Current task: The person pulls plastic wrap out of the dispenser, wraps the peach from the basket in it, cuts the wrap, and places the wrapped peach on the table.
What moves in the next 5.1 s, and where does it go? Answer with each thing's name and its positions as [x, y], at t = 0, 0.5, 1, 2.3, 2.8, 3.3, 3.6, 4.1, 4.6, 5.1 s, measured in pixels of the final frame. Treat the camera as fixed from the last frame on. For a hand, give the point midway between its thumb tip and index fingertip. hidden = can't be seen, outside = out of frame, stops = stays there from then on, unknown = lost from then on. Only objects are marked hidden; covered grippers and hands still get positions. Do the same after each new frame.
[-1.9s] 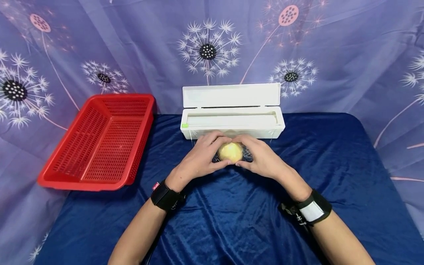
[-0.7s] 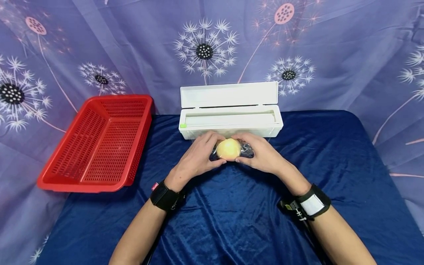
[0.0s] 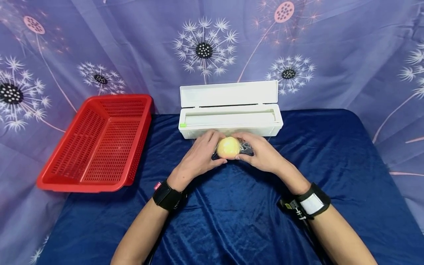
clear plastic wrap: [244, 149] [244, 149] [244, 150] [213, 147] stops
left hand: [228, 150] [228, 149] [228, 147] [229, 143] [229, 141] [228, 140] [228, 144] stops

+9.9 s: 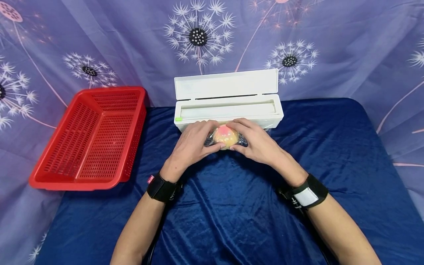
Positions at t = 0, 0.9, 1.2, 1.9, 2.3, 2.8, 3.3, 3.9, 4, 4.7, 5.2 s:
clear plastic wrap: [210, 139] [242, 139] [242, 139] [241, 139] [240, 142] [210, 142] [209, 142] [210, 142] [210, 142] [210, 142] [240, 141]

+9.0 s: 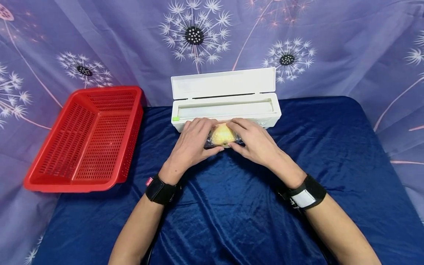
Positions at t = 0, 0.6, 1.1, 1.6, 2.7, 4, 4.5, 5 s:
clear plastic wrap: [239, 138] [239, 139] [239, 139] [239, 139] [238, 142] [208, 142] stops

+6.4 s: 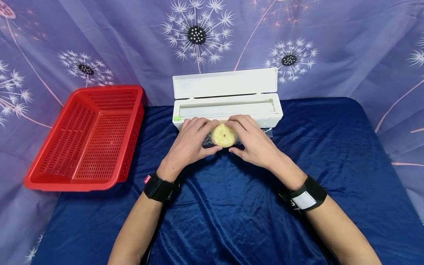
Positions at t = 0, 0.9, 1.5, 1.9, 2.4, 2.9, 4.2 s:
clear plastic wrap: [209, 140] [208, 140] [209, 137] [208, 137] [240, 136] stops

